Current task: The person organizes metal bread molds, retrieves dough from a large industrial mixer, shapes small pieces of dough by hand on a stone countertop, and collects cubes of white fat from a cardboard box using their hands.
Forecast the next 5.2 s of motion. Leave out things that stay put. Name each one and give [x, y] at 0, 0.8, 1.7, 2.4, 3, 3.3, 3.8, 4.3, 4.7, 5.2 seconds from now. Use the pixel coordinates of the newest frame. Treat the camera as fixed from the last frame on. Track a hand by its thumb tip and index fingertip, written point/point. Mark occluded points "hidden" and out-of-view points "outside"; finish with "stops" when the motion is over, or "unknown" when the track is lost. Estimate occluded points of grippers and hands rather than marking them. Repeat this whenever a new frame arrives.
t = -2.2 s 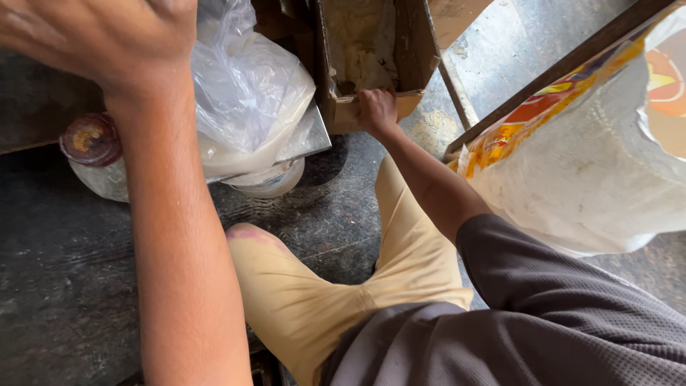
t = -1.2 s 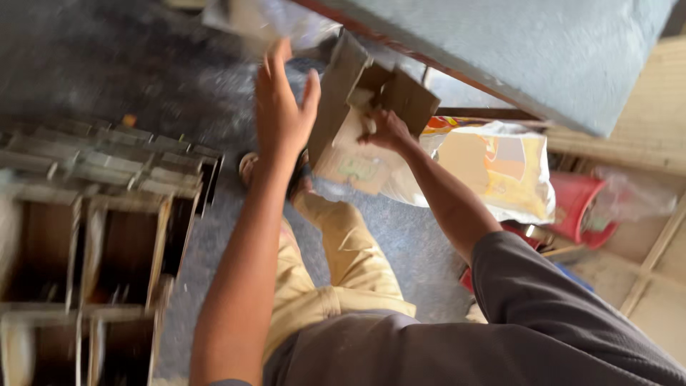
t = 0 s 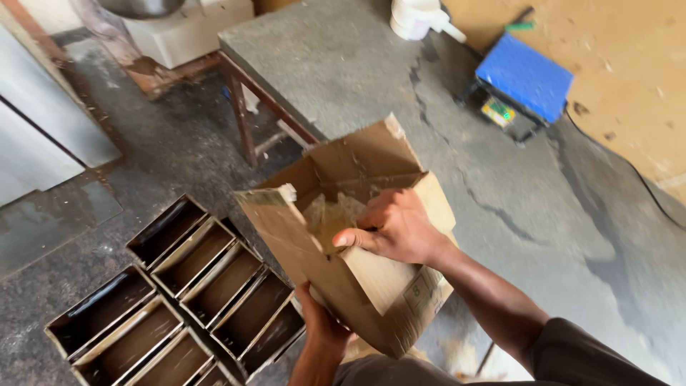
cardboard box: [354, 241] [315, 63] [322, 12] [293, 17] [302, 28] [307, 20] [301, 33] [295, 36] stops
clear plastic liner bag of white fat: [334, 218] [354, 82] [307, 38] [298, 50] [298, 50] [298, 50] [308, 53] [298, 43] [305, 45] [307, 51]
left hand: [304, 278]/[337, 278] [272, 144]/[275, 154] [322, 10]/[310, 2] [271, 13]/[258, 19] [262, 9]/[259, 23] [265, 8]/[265, 23] [279, 25]/[272, 20] outside outside outside
right hand: [336, 244]/[375, 235] [339, 30]/[354, 33] [343, 48]/[353, 53] [334, 42]/[341, 48] [305, 91]/[320, 76] [310, 87]/[317, 76] [303, 76]/[315, 67] [306, 35]/[311, 32] [324, 37]/[336, 27] [306, 59]/[305, 49]

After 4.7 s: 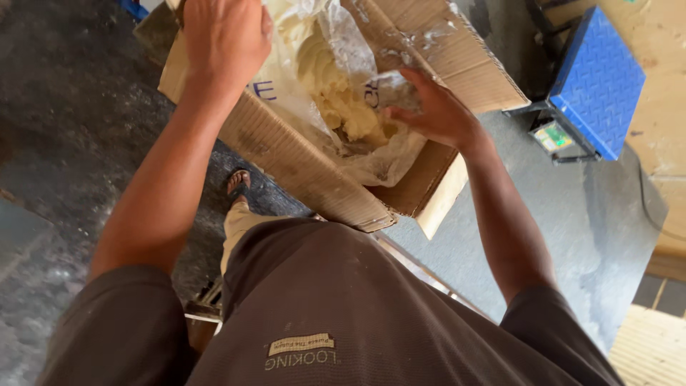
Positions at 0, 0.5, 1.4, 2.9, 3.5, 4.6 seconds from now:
cardboard box: [332, 107] [330, 97] [324, 85] [311, 79] [334, 87] [333, 89]
clear plastic liner bag of white fat: [332, 91] [330, 87] [338, 93] [317, 55] [324, 76] [333, 69]
left hand: [260, 14]/[255, 25] [270, 6]/outside [279, 14]/outside [292, 9]/outside [288, 23]/outside [290, 18]/outside
right hand: [383, 115]/[393, 73] [335, 116]/[329, 85] [339, 120]/[358, 77] [339, 131]/[366, 111] [336, 125]/[365, 90] [466, 110]/[489, 100]

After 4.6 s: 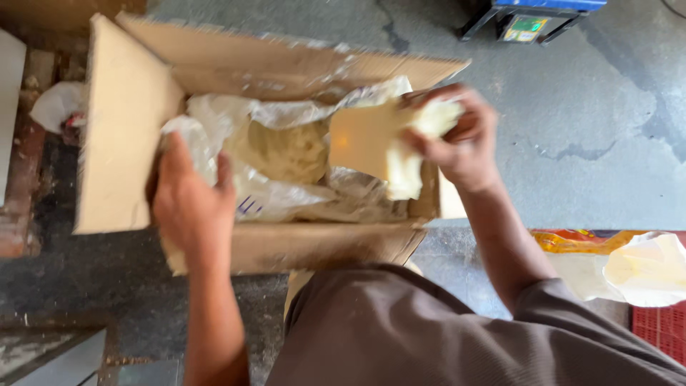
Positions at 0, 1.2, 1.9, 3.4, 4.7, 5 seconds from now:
clear plastic liner bag of white fat: [284, 150] [271, 162] [296, 168] [299, 174] [310, 159] [300, 152]
large ragged chunk of white fat: [388, 139] outside stops
small lump of white fat: hidden hidden hidden hidden [465, 78] [571, 37]
left hand: [222, 152]/[169, 131] [239, 188]/[215, 186] [272, 175]/[241, 168] [263, 169]/[243, 172] [266, 172]/[245, 172] [263, 177]/[241, 175]
right hand: [415, 130]/[429, 106] outside [363, 185]/[352, 170] [309, 154]/[293, 144] [461, 70]/[477, 60] outside

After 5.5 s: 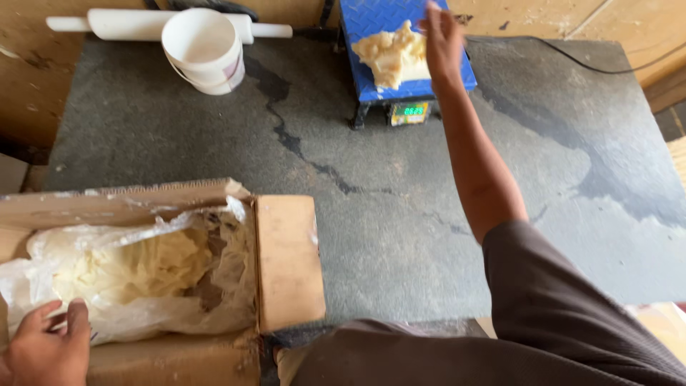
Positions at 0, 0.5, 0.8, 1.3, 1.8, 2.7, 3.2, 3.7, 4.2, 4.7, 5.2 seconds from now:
clear plastic liner bag of white fat: [129, 273] [146, 274] [141, 281] [142, 284] [147, 277] [151, 271] [125, 279] [130, 283] [107, 281] [95, 281] [110, 294]
large ragged chunk of white fat: [392, 57] [392, 57] [392, 57] [385, 58] [312, 59] [289, 82] stops
left hand: [76, 311]/[58, 317] [70, 310]/[73, 319] [66, 316]/[72, 334] [71, 326]/[72, 337] [80, 318]/[76, 323] [54, 308]/[47, 313] [48, 329]/[41, 315] [29, 337]/[36, 330] [17, 321]/[21, 312] [1, 320]/[3, 315] [9, 323]/[15, 324]

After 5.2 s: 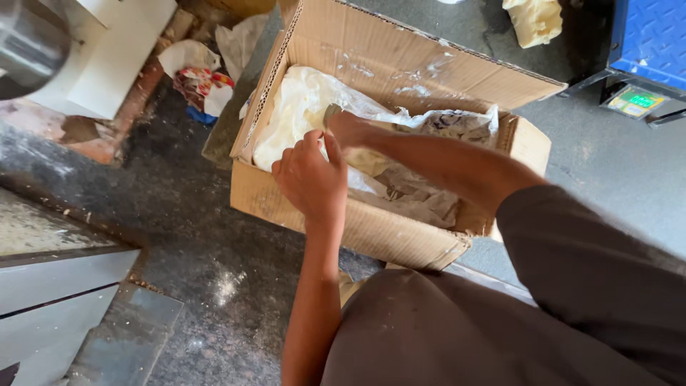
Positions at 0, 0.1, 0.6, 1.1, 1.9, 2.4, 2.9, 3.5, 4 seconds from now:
clear plastic liner bag of white fat: [370, 145] [370, 148] [366, 142] [361, 142] [336, 136] [351, 142] [351, 142] [347, 139] [341, 146]
large blocky chunk of white fat: hidden hidden [390, 157] [439, 155] outside outside [681, 48] stops
left hand: [327, 130]/[322, 134] [327, 133]/[322, 136] [334, 136]/[326, 140] [332, 138]/[326, 145] [310, 152]/[308, 149] [338, 176]/[325, 136] [298, 189]/[298, 190] [303, 170]/[304, 155] [256, 168]/[264, 149]
right hand: [325, 150]/[324, 135] [330, 156]/[324, 138] [403, 158]/[374, 148] [438, 173]/[418, 138] [653, 53]/outside [645, 53]/outside [619, 126]/[636, 100] [376, 195]/[345, 192] [339, 197]/[321, 186]

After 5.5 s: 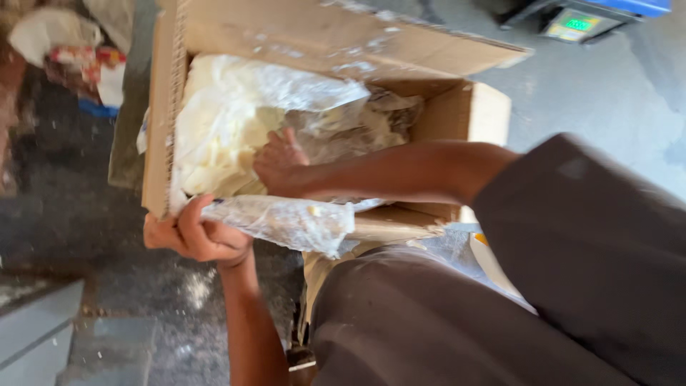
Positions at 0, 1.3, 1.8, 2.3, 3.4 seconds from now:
cardboard box: [316, 134] [340, 169] [343, 152] [328, 145] [328, 159]
clear plastic liner bag of white fat: [289, 145] [281, 145] [279, 151] [270, 142] [271, 145]
small wedge of white fat: hidden hidden [436, 101] outside hidden
left hand: [205, 225]/[209, 201] [202, 217]/[206, 199] [211, 218]/[206, 200] [199, 228]/[205, 210] [217, 215]/[200, 193]
right hand: [272, 189]/[271, 173] [311, 181]/[294, 164] [464, 124]/[423, 61] outside [542, 116]/[561, 102]

